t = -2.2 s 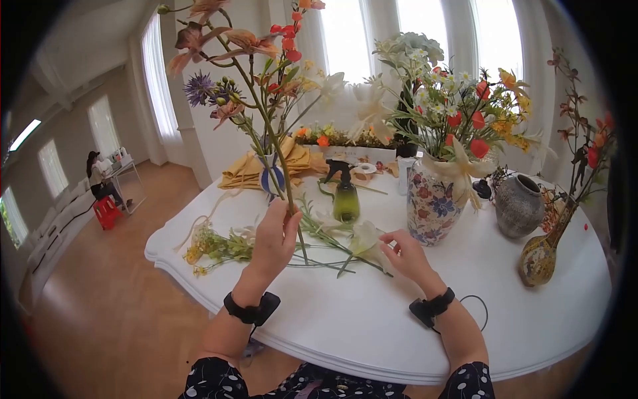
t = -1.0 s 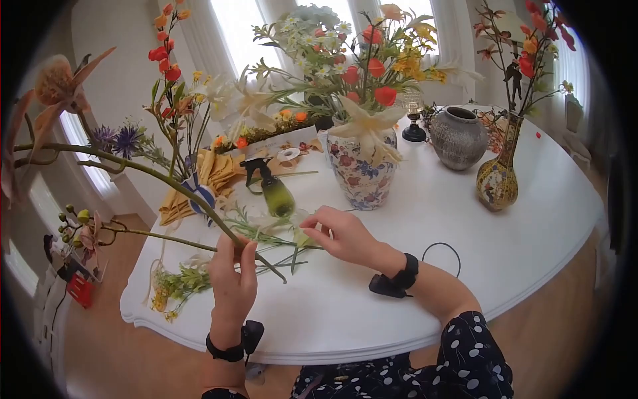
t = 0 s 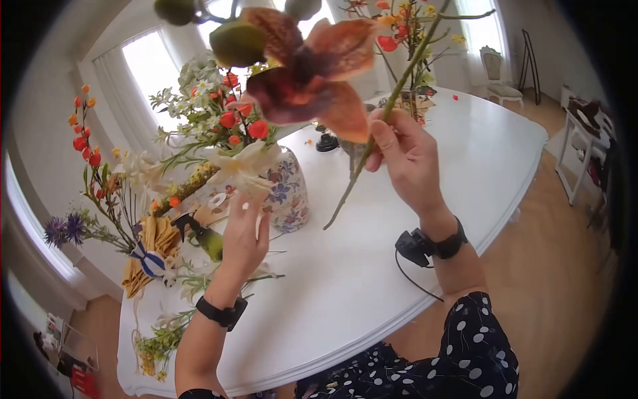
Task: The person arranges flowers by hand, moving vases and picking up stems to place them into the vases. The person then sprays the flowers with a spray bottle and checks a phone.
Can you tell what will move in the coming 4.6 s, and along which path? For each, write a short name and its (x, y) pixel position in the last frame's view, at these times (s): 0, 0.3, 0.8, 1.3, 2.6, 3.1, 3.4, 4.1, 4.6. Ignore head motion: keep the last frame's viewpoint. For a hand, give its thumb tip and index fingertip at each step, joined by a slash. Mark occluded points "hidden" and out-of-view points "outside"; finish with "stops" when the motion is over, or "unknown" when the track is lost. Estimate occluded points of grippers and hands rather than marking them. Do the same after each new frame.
orange-pink orchid stem with green buds: (394, 85) (375, 63) (333, 43) (270, 43) (255, 69) (252, 79) (253, 79) (257, 92) (257, 92)
single large white lily bloom: (247, 267) (247, 267) (247, 267) (247, 267) (247, 267) (247, 267) (247, 267) (247, 267) (227, 265)
left hand: (265, 216)/(266, 191) (273, 170)/(266, 146) (235, 154)/(224, 133) (250, 148)/(212, 136) (238, 136)/(206, 143) (237, 136)/(207, 143) (237, 139)/(210, 141) (238, 211)/(222, 201) (236, 275)/(222, 260)
right hand: (373, 125)/(365, 124) (359, 88)/(350, 91) (303, 47)/(296, 51) (257, 65)/(255, 68) (240, 105)/(244, 110) (252, 145)/(255, 143) (255, 147)/(256, 144) (248, 205)/(245, 197) (242, 273)/(236, 265)

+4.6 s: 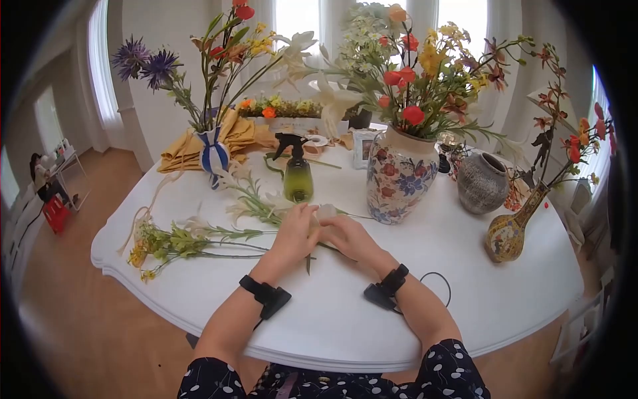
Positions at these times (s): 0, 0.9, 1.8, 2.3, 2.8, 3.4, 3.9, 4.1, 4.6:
single large white lily bloom: (321, 219) (344, 199) (348, 213) (369, 220) (576, 178) (556, 162) (546, 170) (551, 175) (551, 175)
left hand: (318, 232)/(315, 209) (325, 230)/(322, 231) (323, 225)/(329, 230) (329, 231)/(334, 231) (330, 227)/(335, 227) (327, 228)/(333, 229) stops
right hand: (327, 235)/(324, 223) (354, 208)/(367, 188) (357, 220)/(361, 199) (369, 222)/(372, 206) (572, 194)/(576, 176) (557, 181)/(552, 167) (549, 186)/(547, 173) (531, 202)/(533, 185) (353, 249)/(351, 237)

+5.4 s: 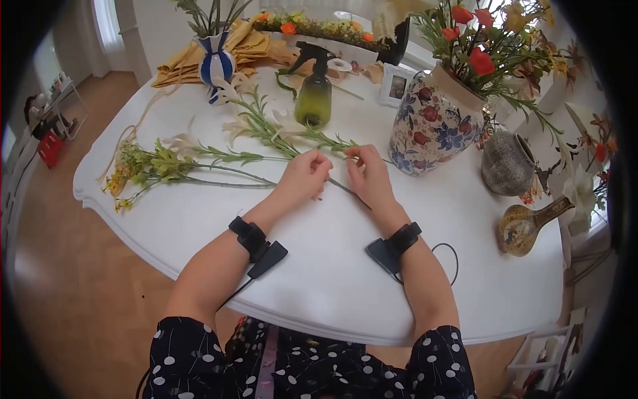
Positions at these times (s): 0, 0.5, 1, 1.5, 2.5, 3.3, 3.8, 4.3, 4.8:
short white lily sprig: (317, 138) (317, 135) (316, 129) (308, 115) (293, 116) (267, 116) (257, 105) (204, 64) outside
short white lily sprig: (337, 146) (343, 144) (342, 143) (343, 148) (330, 150) (318, 128) (314, 137) stops
left hand: (331, 166)/(330, 171) (324, 157)/(321, 150) (319, 143)/(320, 133) (321, 140)/(330, 135) (307, 142)/(320, 140) (289, 129)/(300, 129) (282, 119)/(294, 122) (241, 77)/(253, 71) outside
right hand: (349, 166)/(348, 157) (362, 158)/(363, 153) (356, 157)/(359, 147) (338, 175)/(339, 164) (347, 169)/(353, 151) (353, 158)/(355, 150) (343, 165)/(344, 155) (351, 162)/(350, 155) (350, 163)/(350, 156)

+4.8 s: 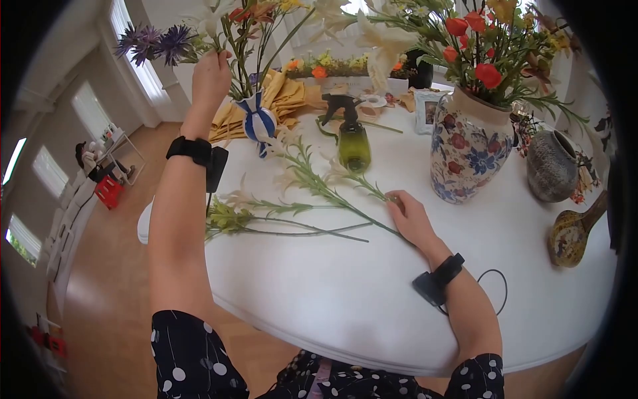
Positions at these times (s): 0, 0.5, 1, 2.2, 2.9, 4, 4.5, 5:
short white lily sprig: (211, 35) (250, 40) (255, 49) (263, 58) stops
short white lily sprig: (357, 180) (357, 178) (359, 178) (360, 162) (252, 145) (209, 61) (222, 70) (229, 68)
left hand: (223, 52)/(226, 55) (250, 63)/(249, 67) (258, 72)/(256, 78) (310, 135)/(308, 134) (283, 165)/(290, 167) (224, 75)/(224, 78) (235, 92)/(238, 95) (230, 108)/(230, 107)
right hand: (390, 204)/(390, 196) (391, 205)/(390, 196) (390, 205)/(390, 195) (394, 196)/(394, 188) (377, 208)/(373, 195) (380, 205)/(378, 198) (379, 206)/(377, 198) (377, 209)/(376, 203)

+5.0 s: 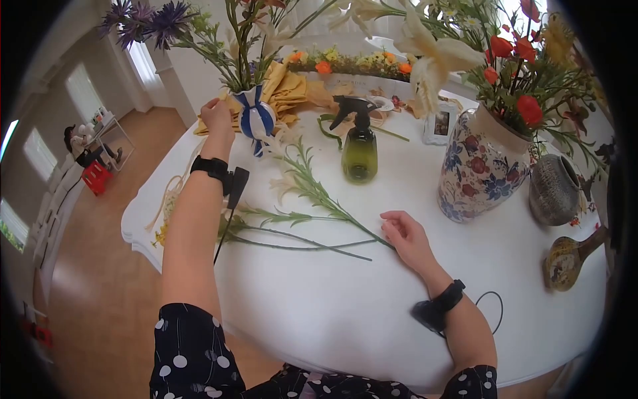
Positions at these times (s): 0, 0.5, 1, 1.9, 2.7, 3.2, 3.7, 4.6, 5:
long branching white lily spray: (311, 190) (311, 190) (339, 193) (338, 154) (323, 173) (329, 172) (330, 179) (341, 192) (340, 188)
left hand: (226, 100)/(226, 99) (297, 176)/(297, 175) (323, 186)/(329, 188) (351, 192)/(356, 172) (364, 200)/(364, 178) (367, 198)/(376, 194) (375, 204)/(379, 208) (397, 233)/(403, 226) (398, 220)/(402, 225)
right hand: (384, 228)/(383, 220) (386, 239)/(387, 231) (393, 234)/(395, 230) (406, 214)/(404, 211) (412, 214)/(408, 211) (407, 215)/(401, 216) (407, 214)/(404, 211) (394, 237)/(407, 215) (479, 165)/(494, 142)

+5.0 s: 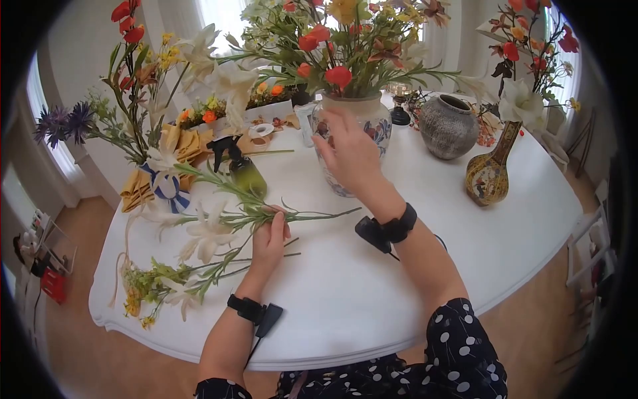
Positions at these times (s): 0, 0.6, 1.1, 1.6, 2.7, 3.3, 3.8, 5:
long branching white lily spray: (239, 211) (233, 210) (245, 186) (356, 118) (454, 154) (485, 105) (514, 18) (406, 19)
left hand: (279, 214)/(286, 216) (275, 213)/(280, 212) (298, 199)/(302, 196) (385, 167)/(379, 159) (429, 148)/(432, 129) (445, 155)/(437, 136) (363, 93)/(372, 65) (343, 88)/(350, 60)
right hand: (315, 142)/(320, 119) (341, 114)/(344, 99) (317, 190)/(320, 160) (387, 153)/(391, 133) (464, 128)/(457, 111) (467, 109)/(470, 100) outside/(473, 13) (374, 22)/(374, 33)

